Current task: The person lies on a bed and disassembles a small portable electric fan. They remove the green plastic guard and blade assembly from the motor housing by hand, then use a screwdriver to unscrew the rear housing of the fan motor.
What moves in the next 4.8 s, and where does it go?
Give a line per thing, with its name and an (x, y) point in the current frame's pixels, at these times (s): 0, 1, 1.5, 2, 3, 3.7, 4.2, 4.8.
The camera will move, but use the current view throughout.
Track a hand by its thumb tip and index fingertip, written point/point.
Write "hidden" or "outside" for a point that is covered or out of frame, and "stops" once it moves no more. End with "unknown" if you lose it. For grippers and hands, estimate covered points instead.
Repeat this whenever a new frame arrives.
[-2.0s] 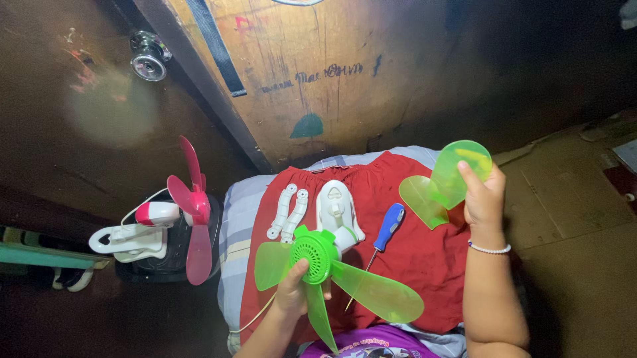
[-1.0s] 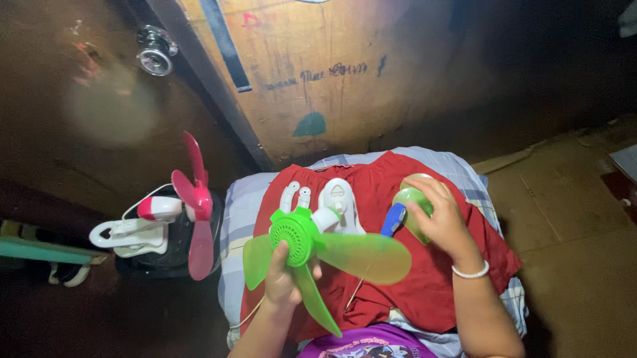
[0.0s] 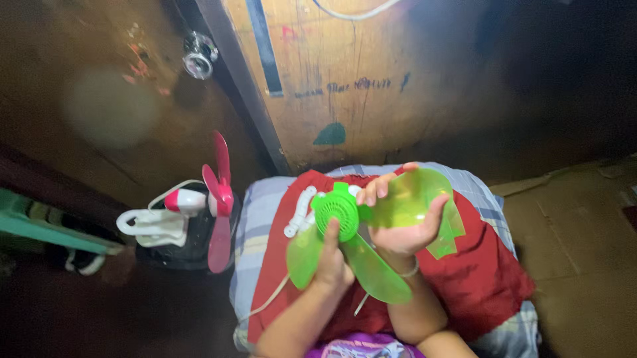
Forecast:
green fan hub with white motor: (335, 214) (346, 231) (343, 246) (346, 258) (347, 250) (347, 250) (349, 254) (352, 256)
translucent green fan blade: (409, 197) (382, 169) (379, 192) (383, 199) (373, 189) (378, 193) (375, 197) (382, 200)
translucent green fan blade: (376, 271) (421, 247) (413, 266) (420, 283) (417, 269) (416, 276) stops
translucent green fan blade: (304, 257) (358, 284) (352, 293) (353, 313) (361, 304) (357, 309) (359, 310) (363, 312)
left hand: (332, 218)/(342, 204) (341, 228)/(347, 202) (350, 242)/(349, 221) (348, 257)/(352, 237) (356, 246)/(359, 229) (354, 244)/(360, 229) (355, 250)/(361, 233) (356, 253)/(358, 237)
right hand: (451, 195)/(406, 170) (425, 142)/(351, 143) (423, 199)/(361, 151) (419, 191)/(370, 159) (417, 160)/(354, 152) (418, 168)/(363, 158) (411, 171)/(359, 166) (423, 175)/(369, 163)

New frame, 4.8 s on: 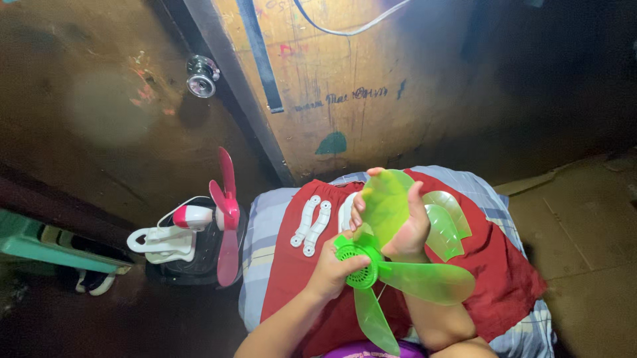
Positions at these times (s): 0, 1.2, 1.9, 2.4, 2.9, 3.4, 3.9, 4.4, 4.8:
green fan hub with white motor: (359, 264) (308, 248) (336, 246) (348, 263) (358, 276) (364, 282) (362, 282) (357, 271) (360, 271)
translucent green fan blade: (386, 206) (439, 224) (440, 231) stops
translucent green fan blade: (428, 281) (368, 245) (393, 215) (379, 205) (382, 219) (395, 226) (393, 228) (388, 217) (395, 220)
translucent green fan blade: (374, 320) (339, 300) (388, 297) (421, 284) (431, 298) (438, 309) (433, 314) (429, 298) (429, 300)
left hand: (363, 260)/(364, 244) (306, 242)/(311, 224) (332, 241)/(338, 224) (341, 250)/(353, 231) (367, 279)/(357, 256) (375, 285)/(373, 263) (370, 287)/(372, 265) (367, 273)/(370, 249) (369, 273)/(367, 253)
right hand: (425, 179)/(371, 170) (431, 207)/(438, 190) (414, 237)/(383, 185) (417, 192)/(361, 168) (419, 208)/(364, 181) (430, 210)/(381, 190) (419, 209)/(377, 197) (437, 201)/(373, 180) (434, 210)/(368, 197)

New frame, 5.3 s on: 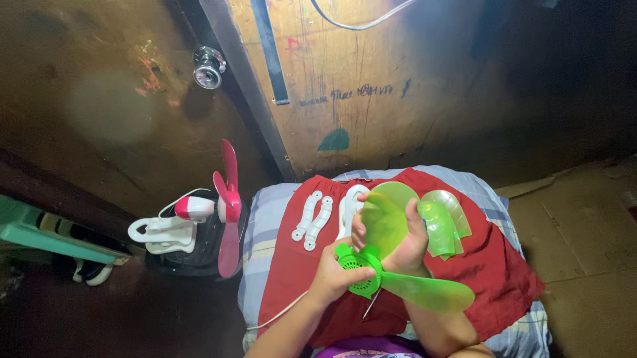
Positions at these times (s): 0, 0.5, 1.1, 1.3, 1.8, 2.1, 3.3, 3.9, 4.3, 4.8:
green fan hub with white motor: (359, 271) (357, 281) (357, 284) (351, 275) (355, 279) (356, 273) (352, 278) (353, 270) (351, 277) (349, 284)
translucent green fan blade: (386, 218) (388, 227) (381, 228) (378, 219) (391, 232) (392, 226) (390, 228) (386, 219) (383, 224) (386, 235)
translucent green fan blade: (428, 291) (425, 310) (425, 310) (419, 305) (419, 318) (423, 302) (415, 330) (421, 296) (418, 312) (411, 332)
left hand: (370, 272)/(365, 255) (369, 285)/(365, 264) (366, 281)/(364, 261) (356, 273)/(363, 254) (364, 283)/(367, 262) (368, 276)/(369, 255) (358, 282)/(370, 264) (364, 270)/(354, 252) (360, 278)/(361, 257) (354, 285)/(365, 265)
right hand: (416, 197)/(360, 199) (409, 206)/(363, 209) (400, 205)/(355, 209) (401, 201)/(351, 195) (435, 208)/(386, 195) (438, 208)/(384, 192) (428, 201)/(383, 198) (404, 208)/(359, 198) (404, 204)/(360, 192) (417, 227)/(362, 198)

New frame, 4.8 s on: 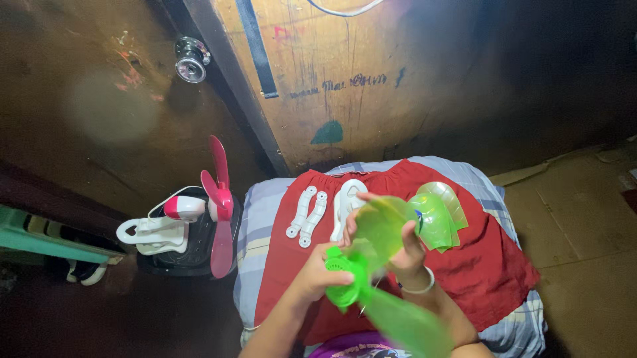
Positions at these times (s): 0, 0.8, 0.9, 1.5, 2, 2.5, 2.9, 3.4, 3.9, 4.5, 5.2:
translucent green fan blade: (408, 324) (407, 311) (409, 306) (412, 315) (406, 308) (402, 321) (407, 315) (408, 315) (417, 311) (415, 311) (403, 314)
left hand: (351, 280)/(361, 259) (355, 270)/(351, 253) (355, 271)/(355, 250) (357, 274)/(360, 260) (353, 268)/(351, 254) (351, 272)/(358, 260) (352, 263)/(361, 251) (357, 265)/(363, 250) (360, 272)/(364, 253) (357, 272)/(357, 251) (353, 274)/(356, 253)
right hand: (414, 221)/(357, 193) (413, 223)/(359, 210) (415, 223)/(364, 207) (408, 203)/(358, 205) (404, 200)/(358, 198) (402, 205)/(359, 200) (433, 204)/(366, 182) (435, 221)/(390, 185) (429, 206)/(383, 190) (424, 205)/(377, 193) (423, 216)/(376, 192)

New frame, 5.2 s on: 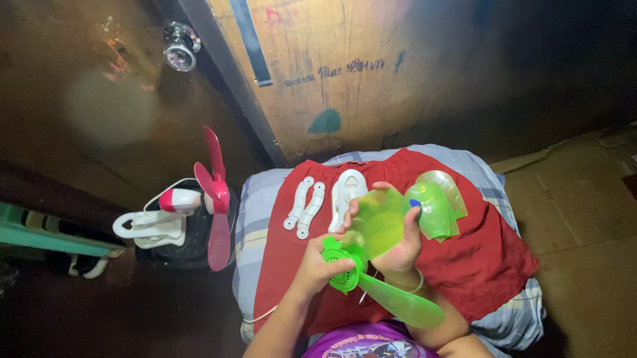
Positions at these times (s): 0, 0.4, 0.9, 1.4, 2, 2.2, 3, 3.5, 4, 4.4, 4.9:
green fan hub with white motor: (344, 266) (349, 260) (349, 263) (351, 266) (328, 258) (330, 259) (341, 270) (339, 271) (302, 261) (314, 262) (308, 264)
translucent green fan blade: (378, 224) (383, 217) (380, 219) (377, 220) (364, 251) (352, 244) (378, 255) (370, 253) (418, 201) (424, 212) (450, 210)
translucent green fan blade: (402, 302) (411, 289) (409, 295) (415, 305) (365, 301) (365, 306) (376, 319) (374, 318) (343, 301) (358, 305) (353, 309)
left hand: (352, 264)/(355, 243) (358, 260)/(358, 238) (357, 263)/(358, 243) (356, 264)/(362, 247) (348, 268)/(340, 247) (350, 268)/(344, 244) (357, 280)/(357, 261) (356, 284)/(355, 262) (324, 262)/(328, 249) (327, 269)/(328, 248) (321, 270)/(323, 248)
right hand: (422, 206)/(374, 182) (427, 190)/(372, 176) (422, 189)/(369, 182) (416, 183)/(366, 180) (357, 256)/(366, 238) (359, 262)/(371, 248) (368, 273)/(378, 267) (366, 274)/(379, 264) (384, 222)/(381, 220) (411, 212)/(426, 208) (432, 194)/(444, 189)

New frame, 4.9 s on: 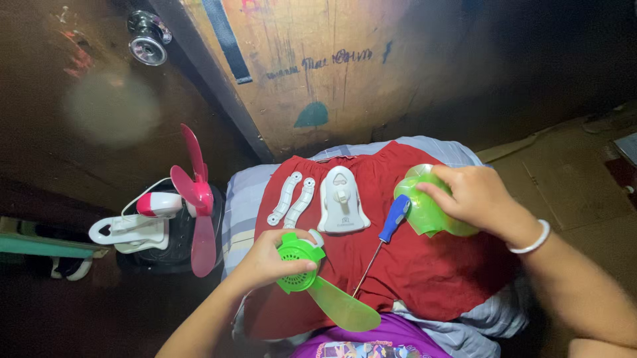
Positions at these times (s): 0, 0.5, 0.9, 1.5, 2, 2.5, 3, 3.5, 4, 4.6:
green fan hub with white motor: (298, 263) (303, 262) (301, 235) (323, 254) (334, 275) (328, 276) (330, 265) (328, 269) (332, 247) (329, 255)
translucent green fan blade: (441, 213) (422, 211) (415, 216) stops
translucent green fan blade: (344, 306) (352, 300) (358, 256) (357, 245) (352, 263) (352, 265) (356, 242) (361, 219) (365, 197) (374, 218)
left hand: (311, 268)/(312, 246) (315, 264)/(317, 245) (309, 229)/(310, 215) (313, 237)/(322, 223) (353, 293)/(354, 265) (351, 288)/(348, 263) (351, 280)/(343, 248) (347, 285)/(343, 251) (340, 248)/(342, 226) (345, 261)/(333, 243)
right hand: (421, 188)/(434, 183) (411, 198)/(416, 180) (406, 186)/(399, 178) (356, 245)/(352, 236) (363, 262)/(355, 245) (363, 267)/(335, 234) (362, 267)/(367, 255) (360, 263)/(370, 247) (402, 189)/(354, 158) (425, 215)/(348, 196)

